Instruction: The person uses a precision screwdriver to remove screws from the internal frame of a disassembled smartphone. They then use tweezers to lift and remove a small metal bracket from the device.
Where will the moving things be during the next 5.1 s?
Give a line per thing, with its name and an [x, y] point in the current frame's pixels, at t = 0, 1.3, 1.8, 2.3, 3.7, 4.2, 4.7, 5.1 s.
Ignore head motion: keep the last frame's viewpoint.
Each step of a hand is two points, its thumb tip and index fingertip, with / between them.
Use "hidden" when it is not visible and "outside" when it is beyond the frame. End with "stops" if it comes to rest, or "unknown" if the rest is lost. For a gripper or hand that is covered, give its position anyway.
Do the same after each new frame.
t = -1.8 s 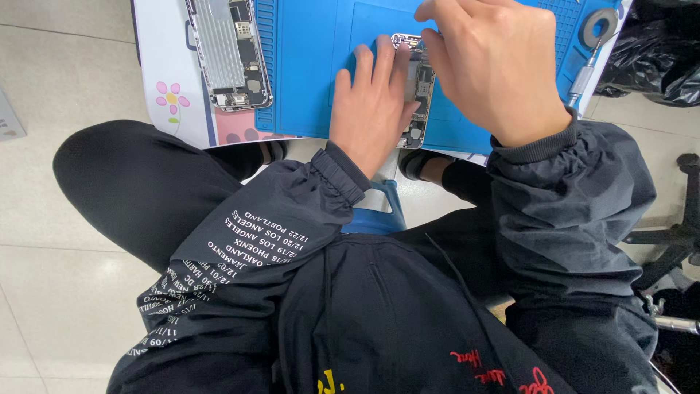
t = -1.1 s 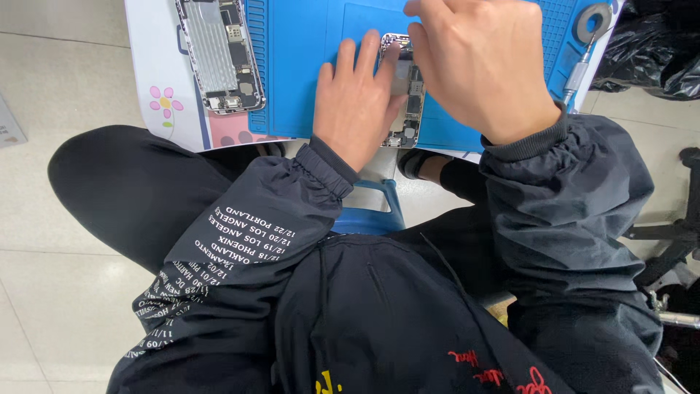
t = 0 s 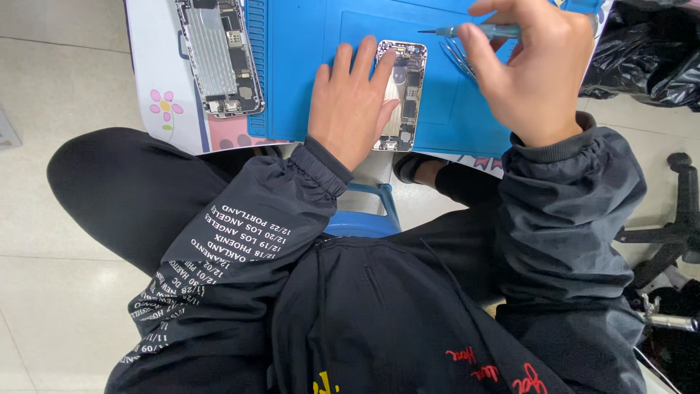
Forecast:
blue precision screwdriver: [498, 31] outside outside [465, 16] [489, 28] stops
left hand: [395, 100]/[387, 53] [395, 104]/[386, 53] [351, 15]/[346, 1] [402, 39]/[406, 11] [412, 53]/[412, 42] [412, 53]/[412, 42] [413, 50]/[412, 45] [415, 56]/[409, 25]
right hand: [459, 23]/[474, 12] outside outside [484, 2]/[461, 10] [508, 18]/[483, 17] [508, 15]/[482, 18] [506, 16]/[480, 19] [508, 11]/[482, 21]

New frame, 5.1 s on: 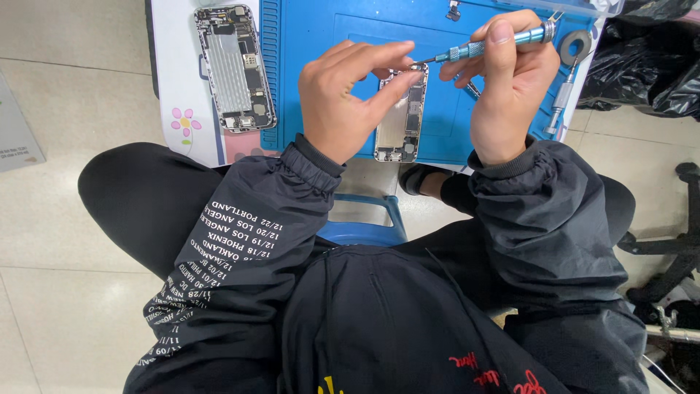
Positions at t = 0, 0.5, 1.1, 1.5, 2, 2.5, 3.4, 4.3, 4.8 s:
blue precision screwdriver: [483, 47] [485, 43] [484, 44] [483, 44] [491, 40] [470, 32] [434, 48] [422, 55] [423, 55]
left hand: [416, 74]/[410, 47] [408, 66]/[406, 51] [410, 64]/[408, 64] [408, 64]/[408, 69] [414, 73]/[400, 62] [420, 129]/[397, 77] [428, 115]/[393, 69] [421, 109]/[392, 79] [422, 108]/[392, 75]
right hand: [499, 34]/[477, 42] [503, 33]/[482, 36] [500, 30]/[479, 38] [501, 29]/[478, 38] [512, 30]/[489, 33] [450, 41]/[455, 29] [405, 48]/[410, 52] [394, 59]/[403, 54] [394, 58]/[402, 54]

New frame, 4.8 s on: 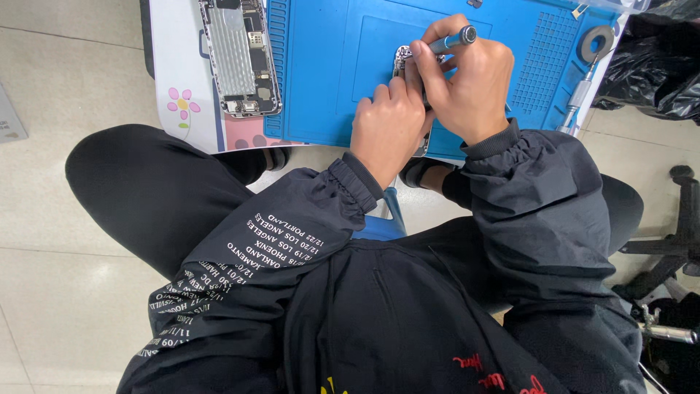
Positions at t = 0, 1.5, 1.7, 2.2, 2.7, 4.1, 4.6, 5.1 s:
left hand: [436, 100]/[408, 63] [429, 99]/[408, 69] [429, 98]/[407, 68] [434, 100]/[407, 66] [434, 103]/[407, 67] [434, 102]/[405, 91] [433, 103]/[406, 70] [435, 105]/[407, 78]

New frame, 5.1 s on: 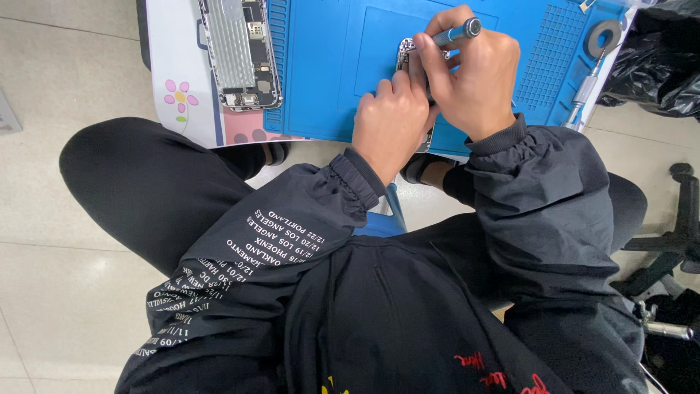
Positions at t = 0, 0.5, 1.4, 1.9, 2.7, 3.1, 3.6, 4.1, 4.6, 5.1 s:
left hand: [438, 99]/[411, 72] [439, 97]/[410, 74] [439, 97]/[411, 61] [441, 97]/[412, 56] [441, 94]/[412, 54] [439, 96]/[411, 63] [440, 97]/[413, 54] [441, 96]/[413, 58] [443, 98]/[412, 57] [442, 106]/[408, 70]

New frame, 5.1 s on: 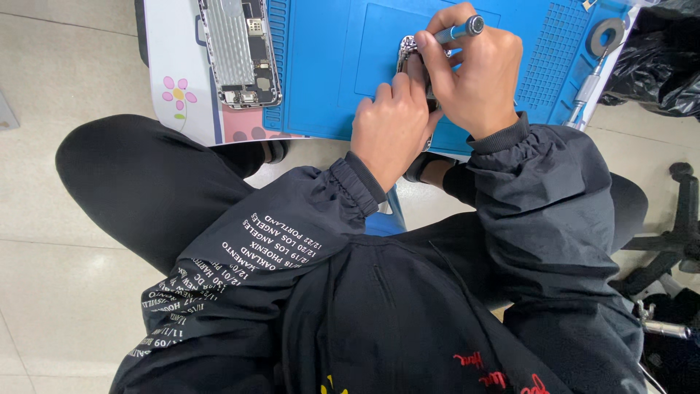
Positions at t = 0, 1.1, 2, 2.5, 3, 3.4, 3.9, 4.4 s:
blue precision screwdriver: [451, 34] [450, 36] [447, 37] [447, 37] [446, 38] [444, 36] [437, 25] hidden
left hand: [443, 104]/[409, 68] [441, 102]/[405, 54] stops
right hand: [420, 34]/[431, 33] [419, 36]/[430, 34] [419, 38]/[427, 34] [417, 39]/[426, 31] [416, 39]/[424, 34] [416, 33]/[421, 32] [434, 17]/[432, 13] [426, 13]/[429, 4]

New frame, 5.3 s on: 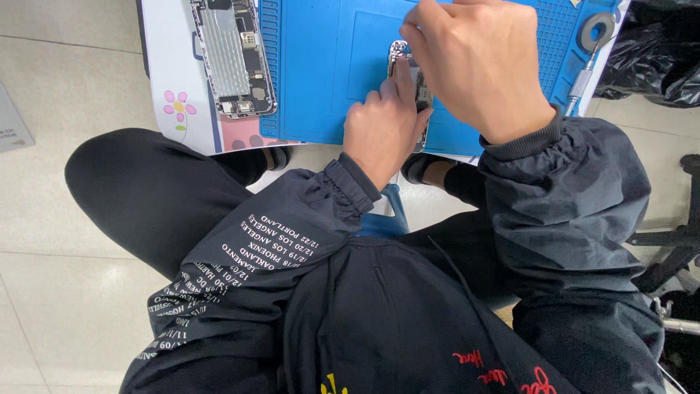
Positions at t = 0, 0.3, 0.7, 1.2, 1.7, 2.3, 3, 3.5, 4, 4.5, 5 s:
blue precision screwdriver: hidden hidden hidden hidden hidden hidden hidden hidden [497, 48] [454, 32] [441, 40]
right hand: [414, 14]/[438, 40] [409, 15]/[436, 39] [406, 19]/[441, 50] [417, 15]/outside [411, 24]/[405, 15] [408, 24]/[431, 43] [404, 27]/[410, 16] [424, 35]/[426, 28] [481, 42]/[492, 40] [441, 29]/[450, 27] [426, 37]/[439, 34]

